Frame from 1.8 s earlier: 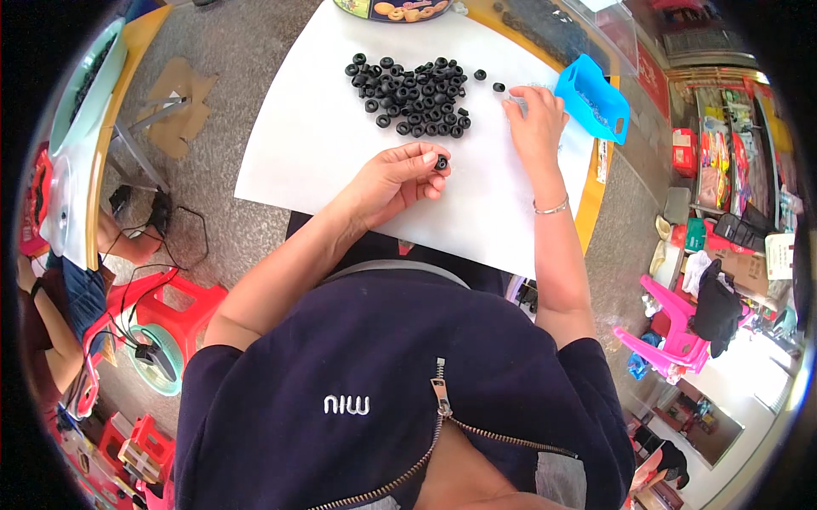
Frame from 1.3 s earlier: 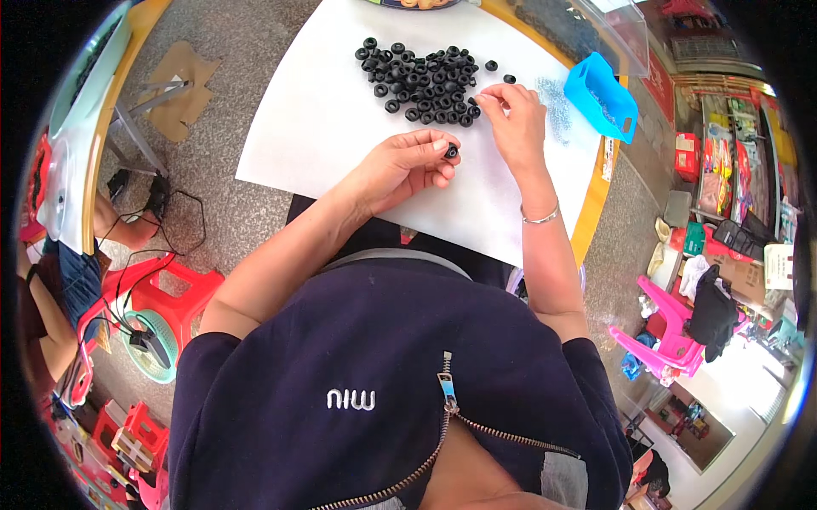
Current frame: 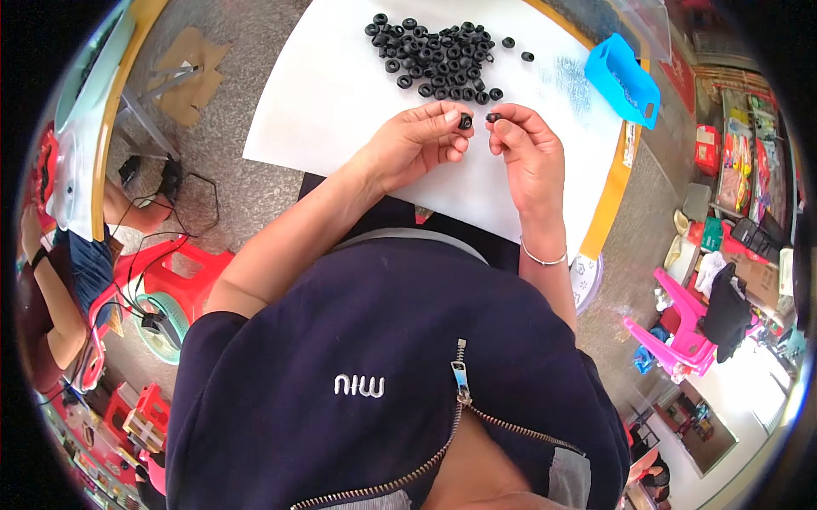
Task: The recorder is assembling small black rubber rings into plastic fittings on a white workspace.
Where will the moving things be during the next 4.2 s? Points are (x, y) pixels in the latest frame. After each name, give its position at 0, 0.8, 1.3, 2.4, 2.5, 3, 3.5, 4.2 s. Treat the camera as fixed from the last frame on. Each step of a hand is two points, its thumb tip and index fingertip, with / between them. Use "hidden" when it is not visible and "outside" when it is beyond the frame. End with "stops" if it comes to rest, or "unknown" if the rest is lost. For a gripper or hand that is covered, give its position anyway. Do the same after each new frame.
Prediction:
black rubber ring: (465, 121) (469, 126) (472, 128) (478, 143) (473, 141) (475, 139) hidden hidden
left hand: (452, 112)/(470, 116) (459, 118)/(472, 123) (462, 124)/(474, 124) (470, 136)/(483, 139) (466, 133)/(482, 136) (467, 133)/(484, 141) (448, 107)/(473, 116) (450, 112)/(473, 119)
right hand: (501, 122)/(495, 110) (484, 130)/(484, 118) (490, 134)/(487, 119) (480, 153)/(479, 135) (483, 150)/(483, 132) (472, 150)/(472, 125) outside (498, 108)/(498, 93)

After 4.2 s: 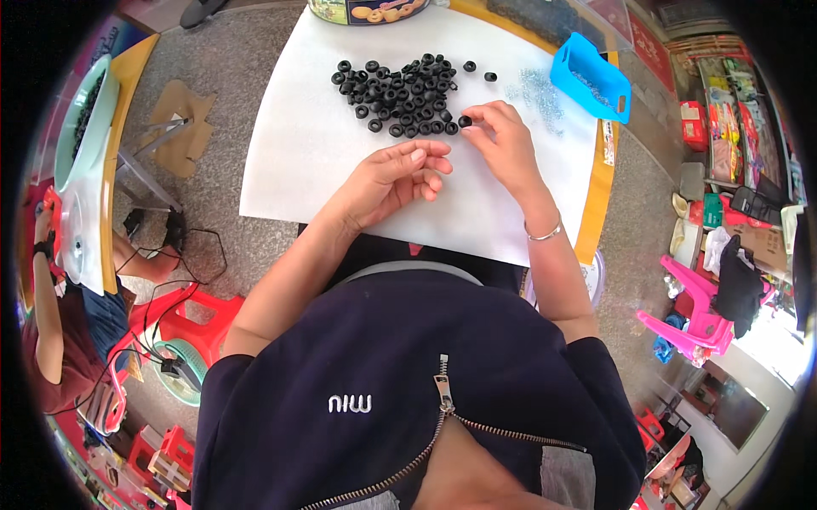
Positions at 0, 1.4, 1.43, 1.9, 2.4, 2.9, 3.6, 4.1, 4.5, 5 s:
black rubber ring: (465, 122) (433, 164) (433, 165) hidden hidden hidden (459, 168) hidden hidden hidden
tangle of tiny metal springs: hidden (512, 130) (511, 130) (481, 161) (485, 160) (482, 160) (485, 156) (475, 152) stops
left hand: (420, 148)/(445, 150) (425, 159)/(440, 157) (425, 160)/(439, 157) (456, 161)/(461, 165) (474, 160)/(475, 168) (476, 160)/(474, 165) (472, 146)/(472, 165) (469, 145)/(466, 154) (466, 136)/(464, 142) (463, 127)/(456, 137)
right hand: (468, 134)/(466, 118) (512, 135)/(518, 129) (511, 135)/(517, 129) (491, 168)/(493, 160) (503, 159)/(491, 157) (492, 161)/(485, 161) (494, 160)/(488, 155) (490, 151)/(479, 152) (488, 144)/(480, 150) (491, 147)/(490, 146)

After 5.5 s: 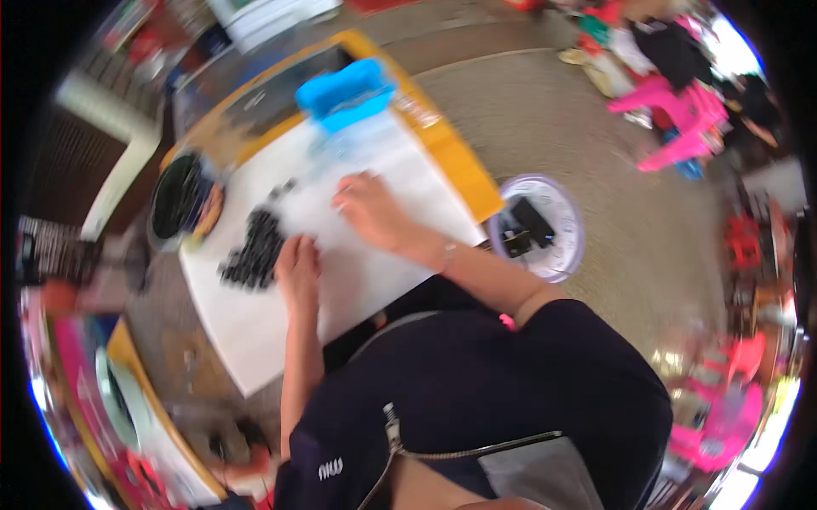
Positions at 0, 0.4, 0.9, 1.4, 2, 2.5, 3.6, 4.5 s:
left hand: (308, 236)/(317, 241) (320, 228)/(331, 233) (328, 228)/(334, 228) (329, 227)/(330, 227) (326, 228)/(333, 226) (330, 227)/(339, 228) (328, 217)/(326, 213) (311, 243)/(323, 233)
right hand: (346, 212)/(340, 208) (333, 232)/(341, 230) (338, 225)/(339, 223) (334, 221)/(343, 221) (340, 228)/(342, 225) (342, 220)/(341, 217) (365, 191)/(364, 189) (355, 167)/(348, 166)

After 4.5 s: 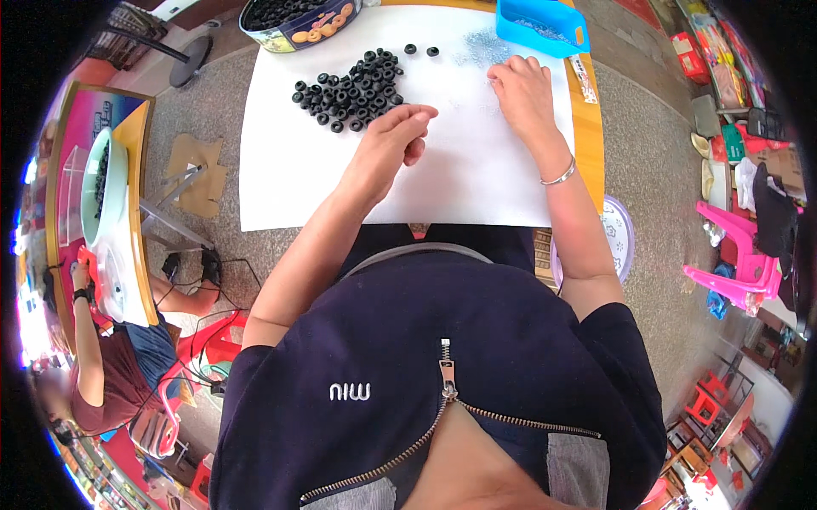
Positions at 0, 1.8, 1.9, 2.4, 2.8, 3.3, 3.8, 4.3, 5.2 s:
small black plastic fitting: hidden hidden hidden hidden hidden hidden (406, 70) (402, 86) (400, 132)
left hand: (425, 117)/(437, 116) (381, 145)/(395, 136) stops
right hand: (498, 81)/(492, 76) (468, 129)/(465, 117) (443, 131)/(437, 120) (402, 130)/(397, 125) (399, 143)/(392, 131) (429, 96)/(426, 86) (410, 75)/(410, 68) (407, 91)/(399, 83) (407, 136)/(400, 127)

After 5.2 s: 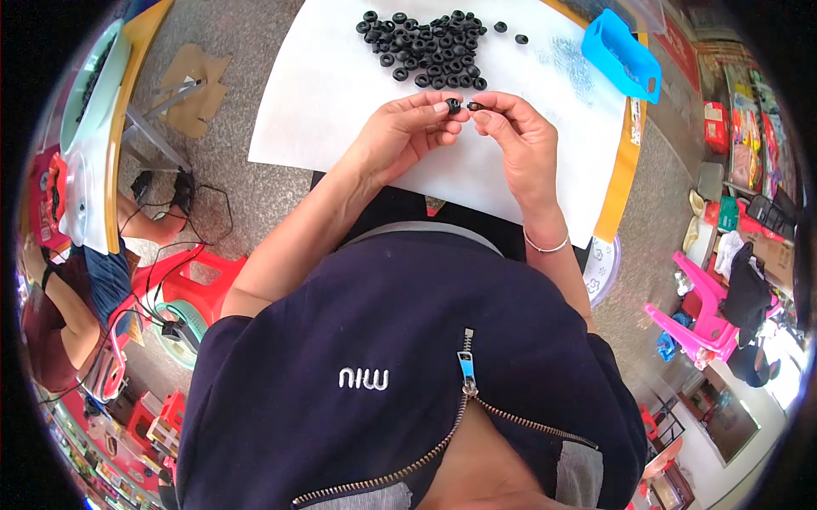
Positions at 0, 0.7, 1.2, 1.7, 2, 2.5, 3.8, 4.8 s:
black rubber ring: (453, 106) (460, 115) (463, 124) (462, 126) (462, 127) (465, 122) hidden hidden
small black plastic fitting: (475, 106) (467, 114) (466, 124) (468, 125) (469, 125) (475, 119) hidden hidden
left hand: (441, 106)/(457, 100) (448, 113)/(461, 108) (455, 121)/(465, 117) (463, 127)/(472, 120) (456, 120)/(472, 120) (451, 114)/(466, 118) (461, 125)/(472, 127) (441, 108)/(459, 106)
right hand: (482, 114)/(476, 101) (479, 118)/(473, 107) (478, 131)/(472, 118) (471, 137)/(468, 126) (475, 133)/(471, 122) (483, 127)/(478, 113) (473, 142)/(468, 121) (550, 38)/(552, 21)

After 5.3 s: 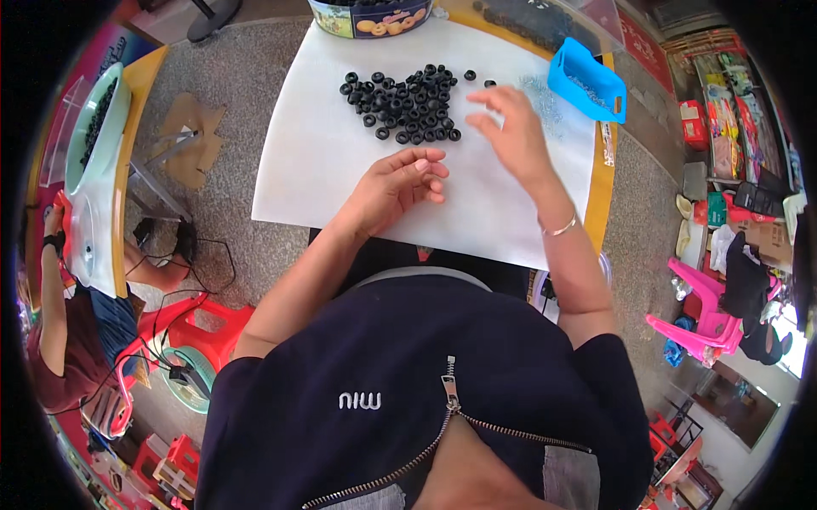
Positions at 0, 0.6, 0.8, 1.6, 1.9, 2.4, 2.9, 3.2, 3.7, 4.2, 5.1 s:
black rubber ring: (454, 134) (452, 146) (437, 160) (419, 161) (420, 161) (426, 160) (434, 169) (438, 171) (438, 175) (430, 167) hidden
left hand: (424, 162)/(442, 156) (423, 161)/(439, 155) (424, 157)/(439, 152) (406, 151)/(425, 151) (408, 149)/(429, 149) (414, 151)/(434, 149) (426, 164)/(440, 162) (430, 167)/(441, 163) (431, 170)/(443, 170) (421, 159)/(436, 159) unknown
right hand: (471, 120)/(474, 103) (457, 158)/(454, 145) (447, 170)/(441, 153) (525, 170)/(529, 152) (497, 149)/(497, 135) (447, 164)/(446, 157) (444, 170)/(448, 164) (450, 173)/(451, 165) (443, 182)/(452, 174) (455, 89)/(454, 86) (433, 67)/(429, 65)

